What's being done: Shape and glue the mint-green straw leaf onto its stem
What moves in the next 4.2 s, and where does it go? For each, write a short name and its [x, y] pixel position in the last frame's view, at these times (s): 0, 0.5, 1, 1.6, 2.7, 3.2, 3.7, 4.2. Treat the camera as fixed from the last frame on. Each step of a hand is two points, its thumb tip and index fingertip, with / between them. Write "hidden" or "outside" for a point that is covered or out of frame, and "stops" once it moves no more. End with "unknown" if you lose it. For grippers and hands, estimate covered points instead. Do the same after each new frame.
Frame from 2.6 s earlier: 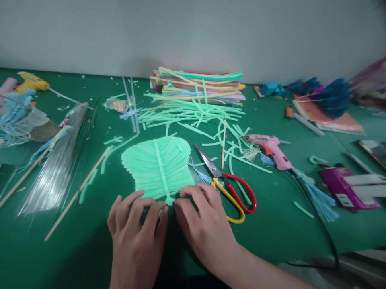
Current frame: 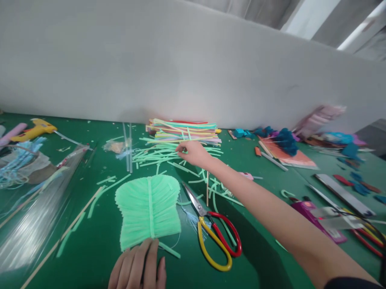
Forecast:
mint-green pipe-cleaner leaf: [150, 209] [150, 209] [150, 209] [148, 214] [148, 206] [157, 203] [165, 201] [165, 201]
mint-green pipe cleaner: hidden hidden [205, 91] [214, 222] [238, 266] [231, 250] [226, 263] [220, 248]
right hand: [179, 153]/[178, 152] [169, 140]/[172, 140] [204, 84]/[197, 89] [211, 224]/[209, 232] [241, 261]/[242, 271] [225, 249]/[225, 262] [221, 260]/[214, 267] [205, 246]/[205, 254]

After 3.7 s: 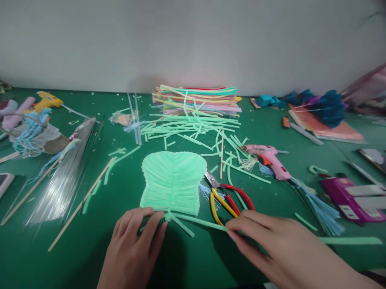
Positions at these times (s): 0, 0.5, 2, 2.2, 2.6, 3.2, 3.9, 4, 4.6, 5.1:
mint-green pipe cleaner: [241, 230] [235, 216] [244, 217] [232, 215] [210, 212] [175, 206] [182, 204] [177, 196] [154, 200] [147, 199]
left hand: [160, 225]/[163, 212] [161, 218]/[166, 214] [160, 205]/[160, 211] [158, 203]/[156, 212] [157, 203]/[153, 215] [137, 199]/[137, 192] [156, 200]/[163, 200] [164, 200]/[169, 202] [170, 200]/[168, 199] [144, 200]/[147, 198]
right hand: [235, 228]/[227, 233] [218, 214]/[217, 221] [171, 207]/[173, 209] [170, 206]/[172, 209] [172, 204]/[169, 204] [224, 232]/[219, 217] [196, 204]/[183, 203] [182, 201]/[169, 204] [169, 201]/[162, 204] [178, 199]/[177, 204]

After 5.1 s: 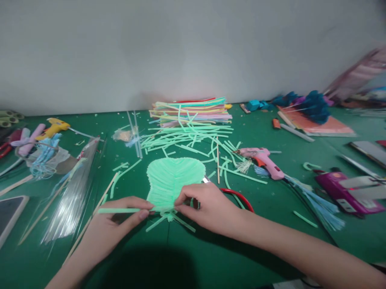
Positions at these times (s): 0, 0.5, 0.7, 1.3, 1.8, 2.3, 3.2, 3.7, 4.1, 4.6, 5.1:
mint-green pipe cleaner: [151, 210] [148, 217] [149, 218] [157, 218] [160, 215] [162, 211] [165, 213] [161, 211] [159, 211] [156, 210] [159, 210]
scissors with red and yellow handles: [222, 192] [222, 192] [222, 192] [222, 192] [222, 192] [222, 192] [221, 198] [263, 200] [228, 213] [158, 238] [164, 269]
left hand: [148, 210]/[150, 208] [120, 221]/[122, 221] [125, 220]/[124, 225] [132, 227]/[136, 210] [167, 213]/[171, 212] [166, 219]/[175, 212] [141, 224]/[146, 203] [139, 216]/[140, 214] [132, 215]/[134, 213] [127, 214]/[133, 210] [126, 213]/[130, 208]
right hand: [179, 206]/[178, 211] [206, 212]/[204, 219] [212, 213]/[208, 221] [196, 217]/[192, 217] [177, 209]/[181, 211] [197, 213]/[193, 215] [224, 212]/[217, 199] [263, 211]/[253, 189] unknown

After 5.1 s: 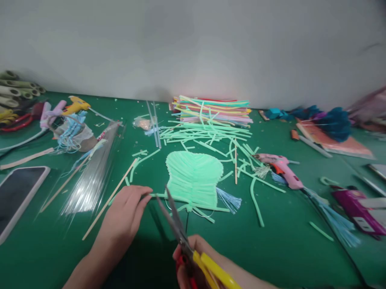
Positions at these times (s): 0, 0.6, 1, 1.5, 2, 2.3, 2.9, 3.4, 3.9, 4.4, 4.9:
mint-green pipe-cleaner leaf: [193, 178] [193, 178] [193, 178] [193, 178] [193, 178] [193, 178] [193, 178] [190, 173] [198, 160] [196, 159] [194, 169]
mint-green pipe cleaner: [177, 200] [177, 200] [178, 200] [193, 203] [193, 203] [193, 203] [193, 203] [193, 203] [199, 190] [198, 185] [194, 189]
scissors with red and yellow handles: [191, 255] [177, 232] [173, 229] [171, 235] [248, 217] [278, 210] [268, 206] stops
left hand: [148, 197]/[152, 193] [149, 198]/[150, 196] [151, 201]/[152, 198] [146, 198]/[146, 194] [180, 189]/[191, 178] [224, 148]/[235, 146] [177, 148]/[169, 145] [175, 156]/[171, 150] [173, 149]/[171, 145] [173, 145]/[170, 156] [172, 145]/[169, 157]
right hand: [178, 255]/[173, 254] [170, 229]/[170, 245] [165, 224]/[162, 238] [161, 238]/[168, 240] unknown

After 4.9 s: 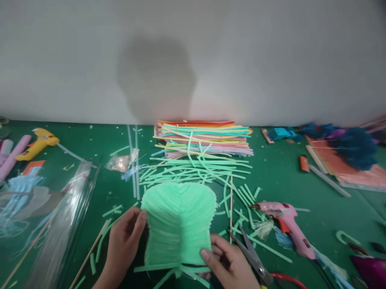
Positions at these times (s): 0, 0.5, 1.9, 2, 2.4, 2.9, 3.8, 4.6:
mint-green pipe-cleaner leaf: [179, 224] [179, 227] [167, 209] [166, 209] [169, 216] [160, 217] [154, 218] [155, 219]
mint-green pipe cleaner: [176, 267] [176, 269] [186, 263] [183, 257] [191, 267] [188, 258] [180, 264] [181, 265]
left hand: [147, 212]/[143, 228] [150, 216]/[148, 228] [160, 259]/[157, 234] [159, 257]/[154, 232] [172, 269]/[163, 263] [182, 266]/[171, 236] [172, 260]/[161, 232] [173, 261]/[164, 237]

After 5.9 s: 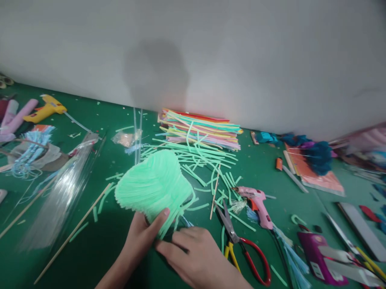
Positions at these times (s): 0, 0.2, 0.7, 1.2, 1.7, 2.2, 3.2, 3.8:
mint-green pipe-cleaner leaf: [156, 186] [160, 187] [155, 185] [150, 183] [158, 188] [161, 187] [159, 184] [141, 210]
left hand: [172, 208]/[173, 210] [172, 211]/[173, 213] [171, 212]/[169, 218] [164, 208]/[159, 217] [162, 212]/[157, 202] [174, 219]/[168, 205] [174, 215]/[169, 211] [141, 257]/[147, 237]
right hand: [166, 250]/[158, 245] [165, 248]/[164, 247] [175, 229]/[170, 225] [171, 232]/[166, 220] [196, 222]/[190, 209] [179, 217]/[184, 218] [196, 198]/[196, 198] [178, 217]/[177, 217]

